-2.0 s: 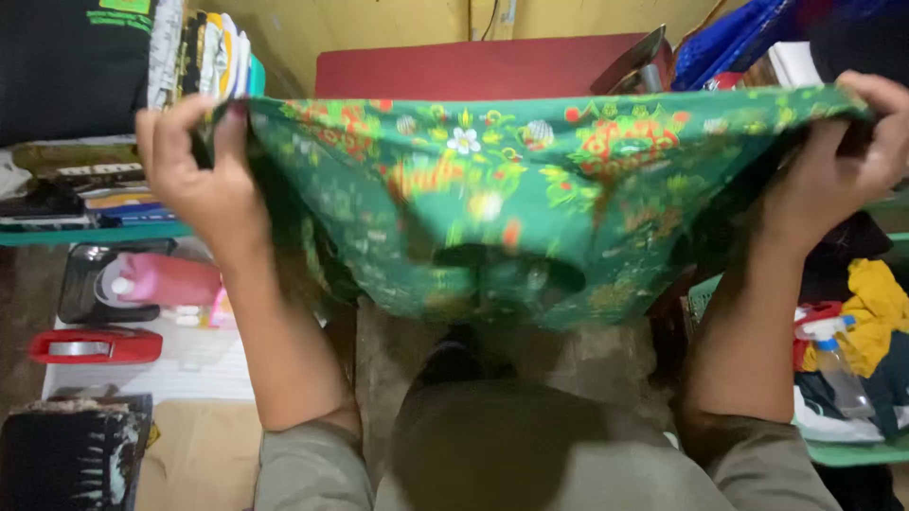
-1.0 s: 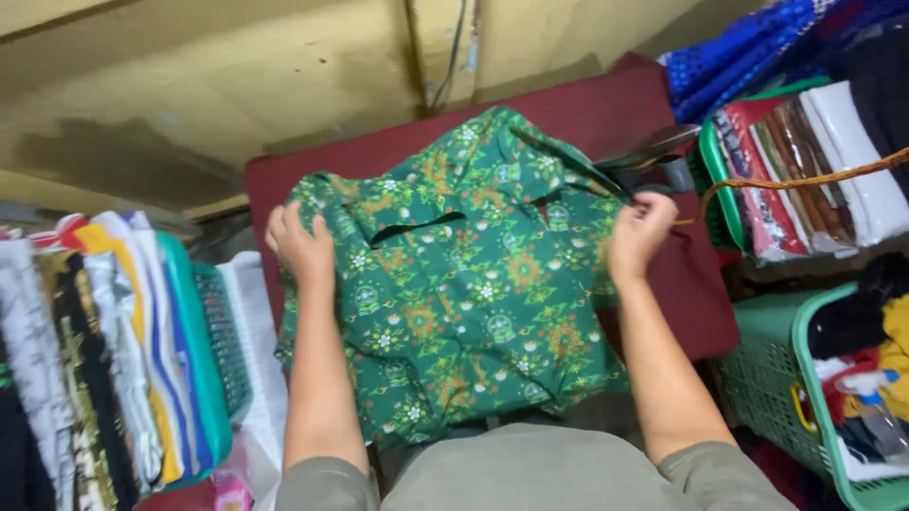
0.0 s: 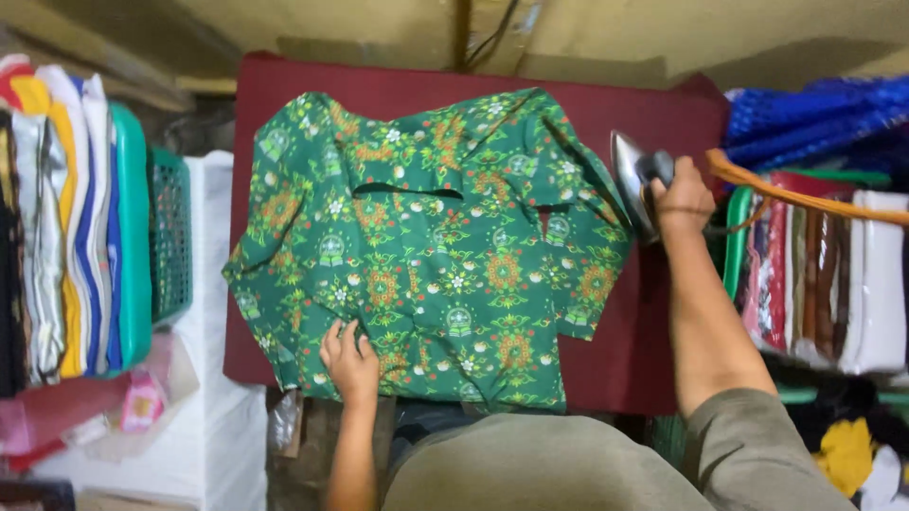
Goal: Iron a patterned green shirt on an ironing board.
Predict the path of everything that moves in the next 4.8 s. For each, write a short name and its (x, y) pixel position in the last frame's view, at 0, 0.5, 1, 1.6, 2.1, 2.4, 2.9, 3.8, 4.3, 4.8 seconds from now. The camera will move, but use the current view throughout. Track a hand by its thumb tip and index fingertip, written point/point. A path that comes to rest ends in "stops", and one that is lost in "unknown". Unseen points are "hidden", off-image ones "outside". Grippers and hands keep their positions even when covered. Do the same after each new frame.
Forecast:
green patterned shirt: (433, 263) (433, 263) (433, 263) (433, 263) (413, 259) (419, 261) (418, 265) (426, 273) stops
clothes iron with orange cord: (641, 182) (662, 170) (699, 170) (692, 167) (680, 172) stops
left hand: (364, 340)/(355, 323) (369, 351)/(349, 326) (362, 349)/(347, 328) (353, 359)/(343, 338) (375, 360)/(380, 339) (389, 388)/(400, 381) (395, 397)/(401, 384) (411, 379)/(411, 377) (409, 382)/(410, 376) (410, 373)/(406, 371)
right hand: (654, 184)/(678, 172) (672, 165)/(697, 158) (708, 175)/(744, 175) (665, 198)/(712, 200) (438, 334)/(436, 320) (393, 404)/(412, 385) (429, 389)/(432, 383) (409, 395)/(413, 389) (413, 390)/(414, 388) (404, 402)/(410, 399)

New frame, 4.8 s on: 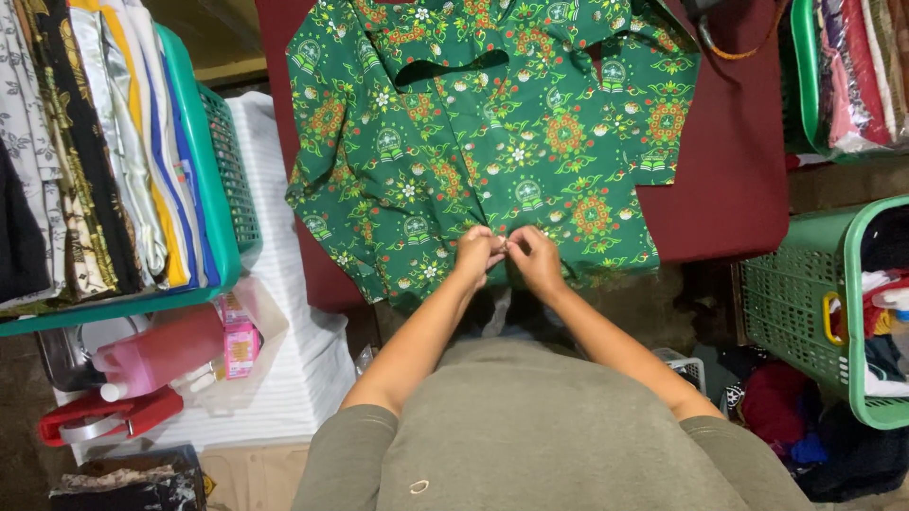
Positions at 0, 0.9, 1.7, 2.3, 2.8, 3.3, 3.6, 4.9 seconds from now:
green patterned shirt: (490, 131) (477, 146) (505, 138) (494, 127) (494, 153) (483, 153) (488, 150) (613, 22)
clothes iron with orange cord: (714, 4) (714, 4) (714, 4) outside outside outside stops
left hand: (501, 236)/(497, 235) (387, 240)/(370, 212) (455, 162)/(456, 141) (357, 50)/(335, 11) (337, 103)/(329, 101) (332, 97)/(325, 104) (336, 97)/(334, 95) (458, 244)/(463, 227)
right hand: (508, 244)/(513, 240) (597, 230)/(600, 221) (693, 8)/outside outside outside outside outside unknown

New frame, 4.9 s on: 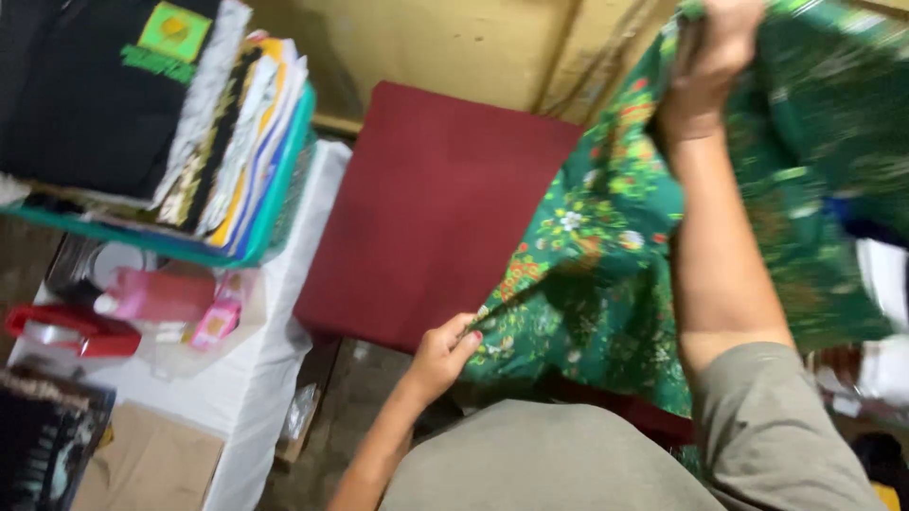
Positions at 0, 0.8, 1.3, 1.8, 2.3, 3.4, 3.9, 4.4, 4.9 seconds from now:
green patterned shirt: (646, 234) (499, 247) (512, 268) (513, 280) (516, 276) (518, 249) (533, 261) (521, 269) (522, 276)
left hand: (479, 337)/(488, 327) (368, 309)/(364, 305) (375, 306)/(371, 308) (371, 303)/(365, 312) (373, 303)/(366, 313) (374, 329)/(378, 324) (372, 335)/(375, 330) (355, 347)/(359, 342) (348, 329)/(344, 335)

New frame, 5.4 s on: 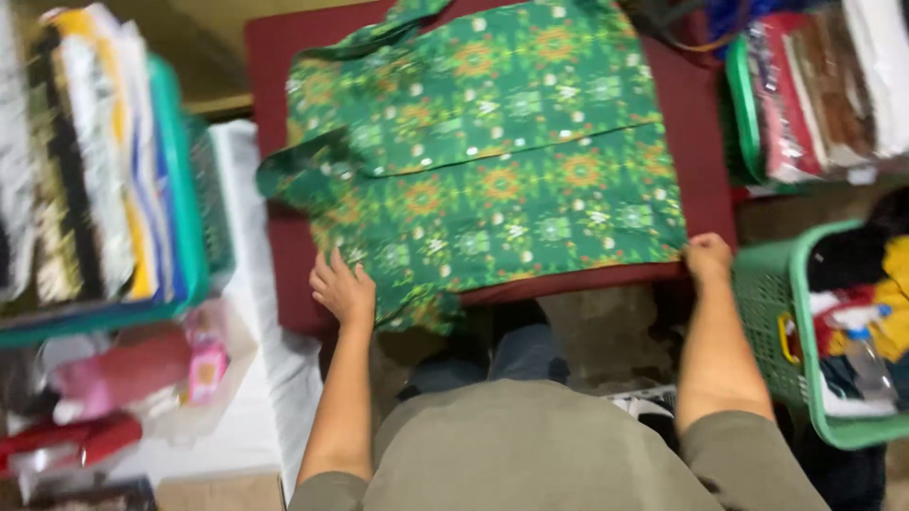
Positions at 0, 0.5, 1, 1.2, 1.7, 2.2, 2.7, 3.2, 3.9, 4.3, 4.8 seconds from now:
green patterned shirt: (490, 156) (517, 118) stops
clothes iron with orange cord: (670, 11) (670, 11) (670, 11) outside (622, 87) (469, 172) (357, 220) (346, 211) (360, 210) (432, 191) (454, 169)
left hand: (361, 268)/(335, 251) (442, 212)/(420, 186) (395, 223)/(365, 212) (394, 230)/(364, 218) (373, 232)/(347, 228) (381, 259)/(383, 265) (383, 263)/(386, 265) (382, 268)/(385, 270) (377, 267)/(375, 269) (394, 249)/(368, 222) (402, 247)/(374, 217)
right hand: (685, 249)/(691, 243) (551, 194)/(544, 170) (691, 8)/outside outside (652, 80)/(658, 57) (474, 171)/(479, 152) (360, 226)/(364, 202) (355, 214)/(355, 194) (370, 206)/(372, 189) (436, 192)/(442, 170) (479, 154)/(477, 147)

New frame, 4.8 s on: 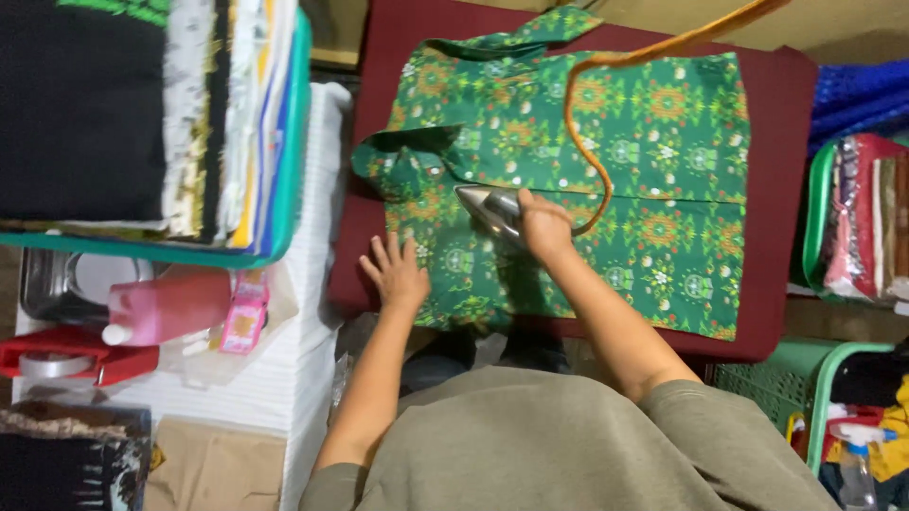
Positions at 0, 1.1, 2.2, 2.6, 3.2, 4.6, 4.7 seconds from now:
clothes iron with orange cord: (497, 214) (747, 229) (470, 266) (614, 257) (722, 299) (695, 309) (718, 316)
left hand: (424, 273)/(407, 236) (395, 279)/(383, 283) (394, 277)/(387, 287) stops
right hand: (527, 210)/(527, 203) (769, 237)/(772, 219) (475, 268)/(481, 256) (628, 268)/(642, 253) (742, 311)/(750, 296) (714, 321)/(725, 299) (739, 327)/(749, 309)

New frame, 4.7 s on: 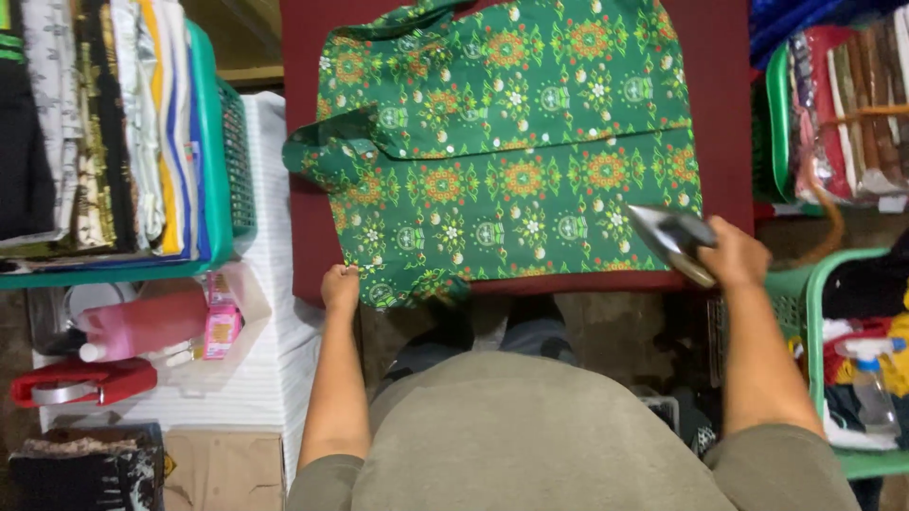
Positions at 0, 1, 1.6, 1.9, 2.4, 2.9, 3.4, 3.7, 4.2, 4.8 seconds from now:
clothes iron with orange cord: (675, 241) (352, 243) (348, 220) (401, 203) (410, 192) (456, 189) (598, 189) (666, 180) (703, 155) (630, 198)
left hand: (354, 264)/(351, 274) (358, 272)/(360, 279) (359, 274)/(362, 280) (360, 274)/(364, 280) (360, 273)/(364, 279) (357, 272)/(359, 277) (355, 277)/(358, 284) stops
right hand: (699, 248)/(706, 228) (364, 239)/(364, 230) (360, 217)/(362, 201) (412, 198)/(417, 181) (421, 182)/(430, 176) (483, 183)/(485, 178) (626, 186)/(631, 182) (691, 182)/(702, 176) (740, 137)/(741, 148) (648, 203)/(661, 180)

